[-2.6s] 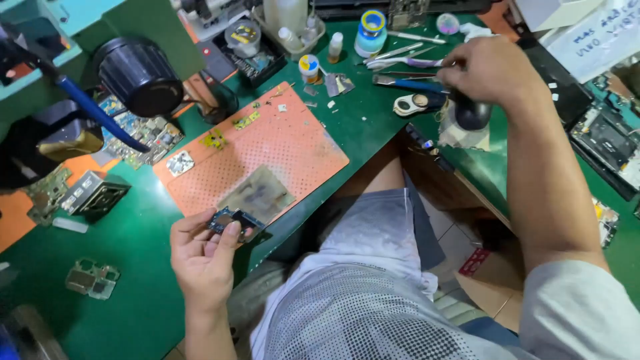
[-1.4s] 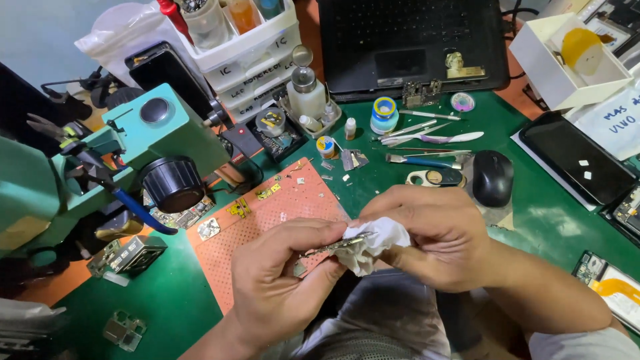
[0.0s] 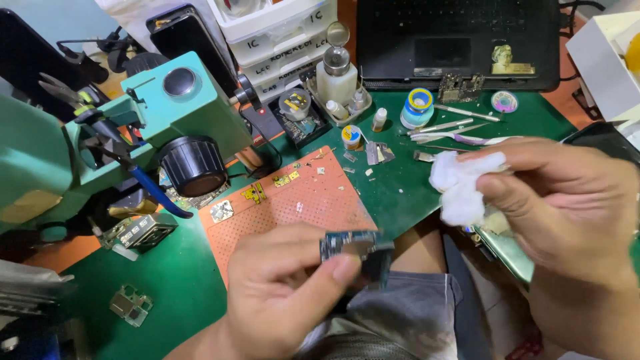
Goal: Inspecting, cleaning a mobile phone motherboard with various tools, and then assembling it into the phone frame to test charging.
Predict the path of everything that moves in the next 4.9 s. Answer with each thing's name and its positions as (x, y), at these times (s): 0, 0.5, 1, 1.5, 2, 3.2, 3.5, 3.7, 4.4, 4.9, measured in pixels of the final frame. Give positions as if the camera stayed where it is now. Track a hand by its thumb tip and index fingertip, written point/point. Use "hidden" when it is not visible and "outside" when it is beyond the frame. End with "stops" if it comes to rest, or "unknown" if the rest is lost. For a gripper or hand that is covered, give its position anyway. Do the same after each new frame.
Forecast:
blue phone motherboard: (358, 254) (372, 301) (387, 350) (350, 214) (359, 210) (369, 220) (370, 222) (370, 221) (341, 204) (345, 200)
crumpled white tissue: (463, 185) (482, 203) (508, 260) (422, 210) (417, 192) (440, 210) (427, 237) (426, 240) (539, 120) (566, 117)
right hand: (477, 182)/(472, 165) (500, 199)/(502, 181) (520, 267)/(524, 250) (424, 223)/(441, 195) (425, 187)/(438, 175) (431, 204)/(426, 199) (405, 235)/(401, 210) (402, 238)/(400, 214) (509, 116)/(517, 113) (468, 155)/(457, 153)

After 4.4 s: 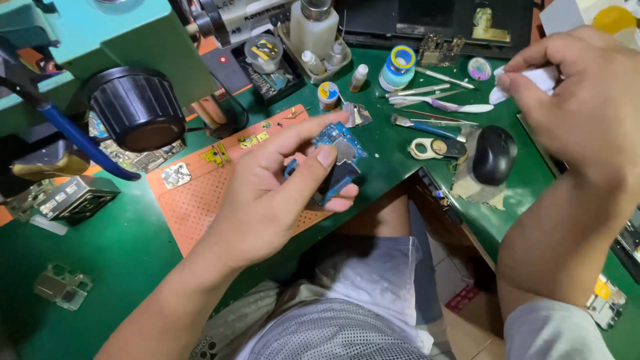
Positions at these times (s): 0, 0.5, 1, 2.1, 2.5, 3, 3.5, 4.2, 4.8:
blue phone motherboard: (332, 163) (336, 158) (335, 156) (349, 185) (350, 184) (352, 185) (334, 177) (229, 265) (240, 260)
crumpled white tissue: (525, 82) (539, 83) stops
metal tweezers: (440, 120) (440, 120) (489, 106) (508, 231) (503, 231) (525, 230) (615, 116) (470, 156) (407, 213)
left hand: (328, 155)/(343, 119) (343, 186)/(339, 130) (338, 190)/(340, 129) (351, 213)/(358, 149) (352, 214)/(357, 148) (353, 214)/(361, 148) (330, 189)/(343, 158) (243, 289)/(213, 243) (253, 277)/(225, 242)
right hand: (499, 76)/(508, 72) (447, 119)/(435, 117) (507, 107)/(498, 98) (445, 209)/(440, 195) (434, 204)/(429, 192) (473, 209)/(464, 195) (558, 107)/(545, 108) (453, 149)/(446, 142) (397, 189)/(402, 180)

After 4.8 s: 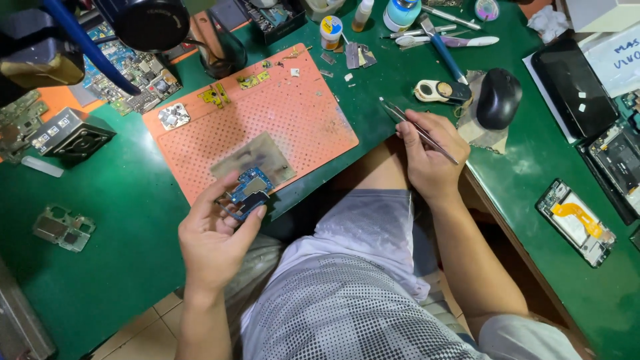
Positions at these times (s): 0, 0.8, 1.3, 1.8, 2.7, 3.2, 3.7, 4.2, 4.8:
blue phone motherboard: (246, 195) (249, 194) (234, 195) (214, 190) (200, 173) (208, 176) (209, 181) stops
metal tweezers: (420, 131) (421, 98) outside outside (300, 195) (299, 194) (293, 201) (280, 199) (288, 201)
tiny white cotton wad: (381, 99) (377, 60) hidden hidden (254, 172) (255, 172) (241, 183) (232, 182) (235, 184)
left hand: (260, 212)/(231, 176) (261, 212)/(237, 175) (250, 213)/(226, 176) (230, 205)/(205, 174) (223, 185)/(181, 154) (225, 188)/(195, 157) (219, 191)/(201, 161) (213, 191)/(206, 164) (215, 188)/(206, 165)
right hand: (405, 121)/(410, 112) (405, 84)/(405, 76) outside outside (285, 198)/(284, 190) (280, 194)/(280, 188) (276, 204)/(275, 198) (259, 202)/(256, 196) (267, 203)/(264, 197)

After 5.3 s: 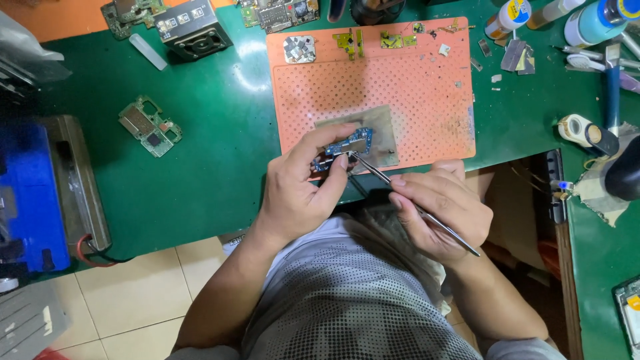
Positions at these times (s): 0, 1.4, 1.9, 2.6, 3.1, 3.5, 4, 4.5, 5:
metal tweezers: (415, 204) (440, 215) (430, 211) (415, 219) (423, 229) (402, 221) (411, 225) stops
tiny white cotton wad: (350, 153) (363, 160) (360, 160) (363, 161) (372, 168) (358, 160) (362, 168) (362, 167) (359, 164)
left hand: (342, 155)/(352, 126) (353, 162)/(358, 135) (353, 165)/(357, 136) stops
right hand: (392, 194)/(391, 189) (401, 196)/(405, 193) (395, 194)/(397, 191) (393, 208)/(392, 204) (396, 216)/(398, 209) (386, 213)/(382, 209) (388, 211)/(389, 205) stops

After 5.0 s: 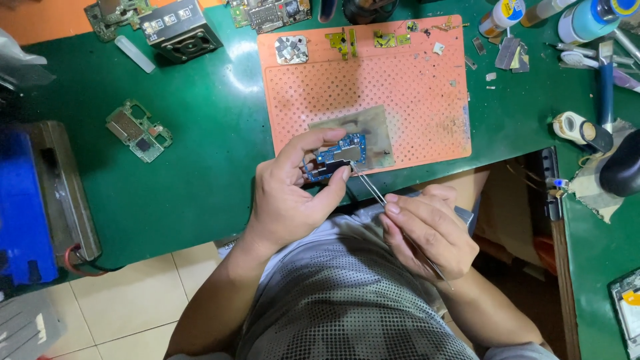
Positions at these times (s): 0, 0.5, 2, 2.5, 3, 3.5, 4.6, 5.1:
metal tweezers: (405, 230) (404, 229) (427, 220) (416, 220) (424, 219) (422, 226) (411, 227) (413, 235)
left hand: (344, 169)/(339, 130) (344, 168)/(343, 134) (345, 169)/(348, 139) (343, 169)/(348, 138) (346, 169)/(351, 143) (349, 168)/(349, 144) (345, 166)/(341, 134) (342, 168)/(333, 129)
right hand: (382, 219)/(383, 210) (380, 216)/(377, 206) (398, 206)/(399, 201) (388, 208)/(390, 203) (394, 202)/(394, 199) (389, 209)/(392, 205) (386, 214)/(388, 207) (385, 221)/(386, 211)

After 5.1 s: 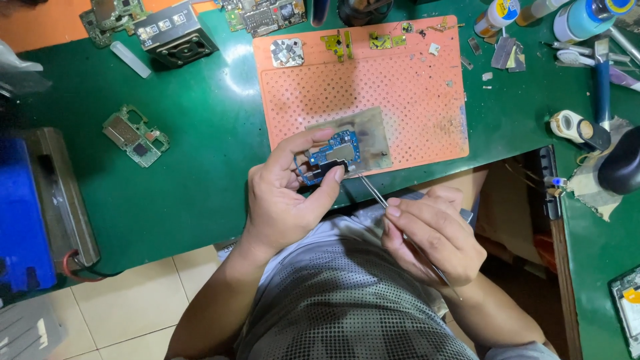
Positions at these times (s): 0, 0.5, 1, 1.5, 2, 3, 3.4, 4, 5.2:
metal tweezers: (410, 237) (407, 239) (415, 239) (396, 239) (396, 234) (401, 233) (403, 233) (408, 229) (393, 234)
tiny white cotton wad: (360, 176) (357, 175) (366, 176) (349, 177) (351, 174) (345, 177) stops
left hand: (338, 171)/(328, 133) (340, 182)/(330, 129) (341, 185)/(331, 128) (339, 186)/(334, 132) (340, 184)/(335, 132) (338, 178)/(336, 134) stops
right hand: (382, 223)/(382, 214) (386, 229)/(385, 225) (397, 230)/(405, 226) (383, 236)/(383, 229) (385, 230)/(382, 226) (380, 228)/(386, 221) (378, 226)/(389, 219) (381, 223)/(391, 213) (369, 222)/(377, 216)

